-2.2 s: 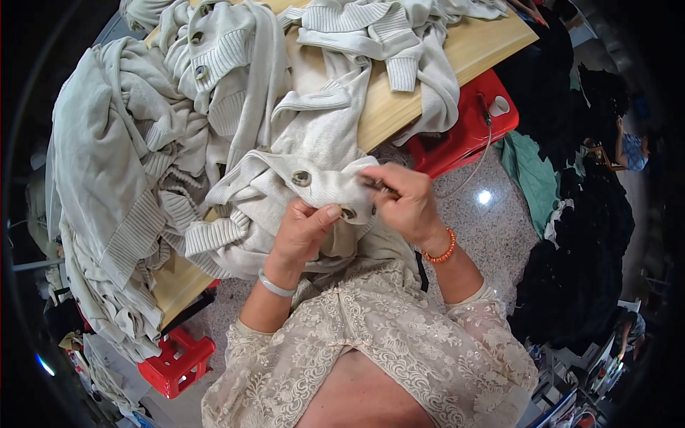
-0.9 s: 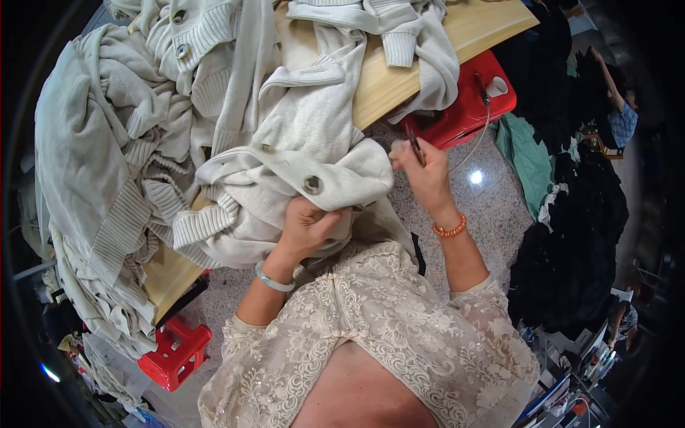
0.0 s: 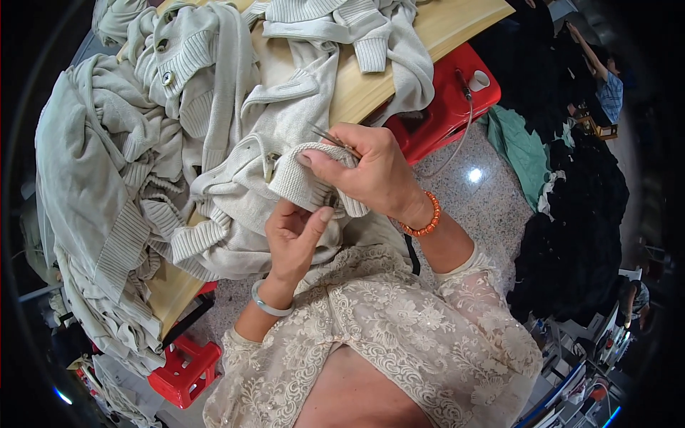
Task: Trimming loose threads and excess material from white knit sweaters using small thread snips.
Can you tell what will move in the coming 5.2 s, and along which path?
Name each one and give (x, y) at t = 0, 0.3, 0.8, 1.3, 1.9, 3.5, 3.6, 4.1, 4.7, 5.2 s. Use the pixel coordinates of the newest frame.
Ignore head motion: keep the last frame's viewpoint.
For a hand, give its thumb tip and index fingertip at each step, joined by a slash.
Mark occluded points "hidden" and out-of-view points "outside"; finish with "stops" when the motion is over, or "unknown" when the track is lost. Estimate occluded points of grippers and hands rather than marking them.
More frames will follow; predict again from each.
small thread snips: (336, 142) (343, 116) (386, 149) (351, 188) (348, 193) (280, 152) (280, 151) (282, 156) (285, 171) (278, 169)
white knit buttoned sweater: (273, 187) (275, 189) (277, 188) (271, 186) (278, 180) (257, 187) (257, 187) (260, 196) (273, 191) (276, 188)
left hand: (329, 214)/(314, 182) (297, 199)/(318, 193) (306, 186)/(329, 177) (309, 184)/(326, 178) (312, 190)/(328, 184) (271, 178)/(259, 163) (271, 178)/(259, 162) (274, 175)/(269, 164) (264, 179)/(260, 175) (268, 175)/(264, 171)
right hand: (309, 157)/(329, 154) (318, 137)/(333, 137) (370, 161)/(366, 138) (364, 205)/(358, 172) (365, 203)/(354, 179) (268, 157)/(271, 154) (269, 157)/(272, 152) (276, 166)/(280, 159) (299, 181)/(293, 161) (292, 174)/(283, 160)

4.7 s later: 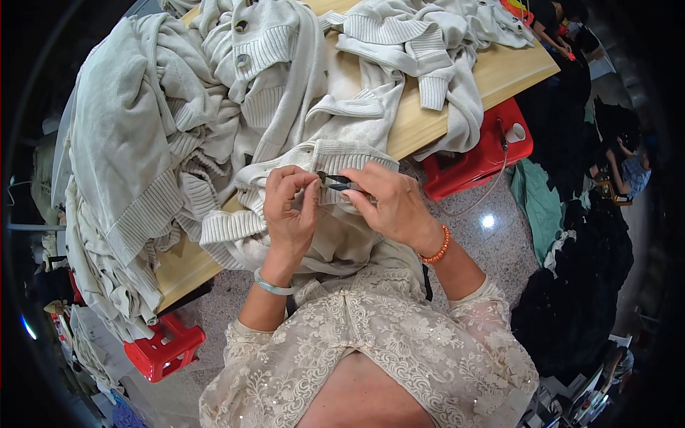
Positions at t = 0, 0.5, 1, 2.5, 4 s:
small thread snips: (339, 182) (332, 178) (331, 180) (380, 239) (377, 239)
white knit buttoned sweater: (321, 198) (326, 196) (326, 198) (326, 179) (317, 182)
left hand: (315, 184)/(313, 179) (320, 182)/(319, 177) (318, 182)/(315, 179) (335, 200)/(347, 174) (334, 216)/(341, 196)
right hand: (350, 194)/(348, 174) (344, 186)/(339, 171) (343, 187)/(339, 171) (384, 216)/(372, 208) (365, 227)/(360, 211)

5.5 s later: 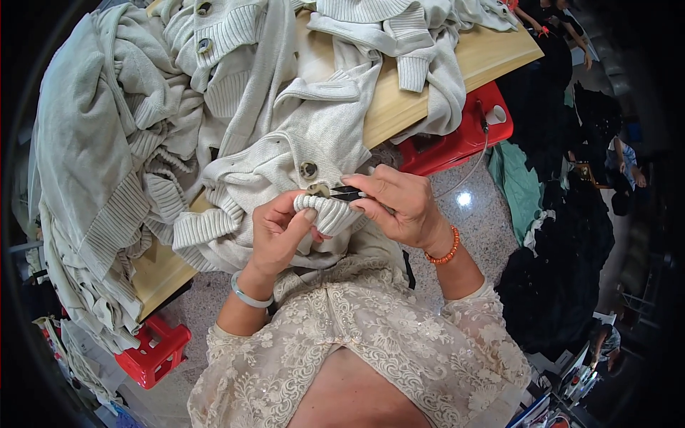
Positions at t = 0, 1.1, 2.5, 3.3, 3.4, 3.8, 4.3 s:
small thread snips: (347, 194) (350, 189) (381, 225) (401, 192) (385, 181) (328, 225) (482, 218)
white knit buttoned sweater: (289, 177) (289, 175) (289, 180) (293, 186) (291, 186) (276, 192) (315, 198)
left hand: (310, 211)/(319, 197) (319, 210)/(326, 193) (340, 217)/(344, 188) (219, 187)/(206, 174) (215, 188)/(206, 179) (196, 199)/(186, 190) (251, 234)/(247, 213)
right hand: (360, 202)/(353, 176) (362, 199)/(358, 176) (363, 218)/(363, 191) (380, 186)/(370, 187) (364, 180)/(360, 175) (300, 241)/(298, 223) (474, 236)/(456, 184)

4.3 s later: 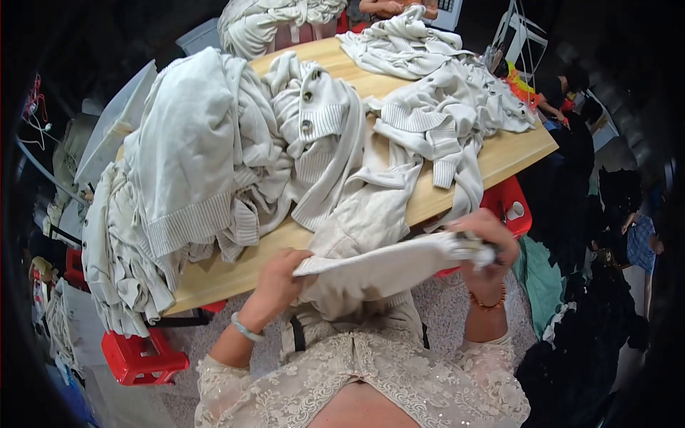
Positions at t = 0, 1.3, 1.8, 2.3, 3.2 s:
small thread snips: (469, 242) (477, 148) hidden hidden (421, 205)
white knit buttoned sweater: (364, 251) (187, 131) (296, 125) (293, 110) (293, 110)
white knit buttoned sweater: (437, 120) (437, 120) (431, 120) (431, 141) (338, 239)
left hand: (307, 269)/(310, 251) (160, 39)/(111, 42) (305, 86)/(286, 68) (360, 136)/(370, 148) (142, 275)/(159, 255)
right hand: (463, 250)/(454, 225) (448, 141)/(436, 137) (442, 143)/(462, 128) (349, 258)/(339, 253) (418, 209)/(427, 203)

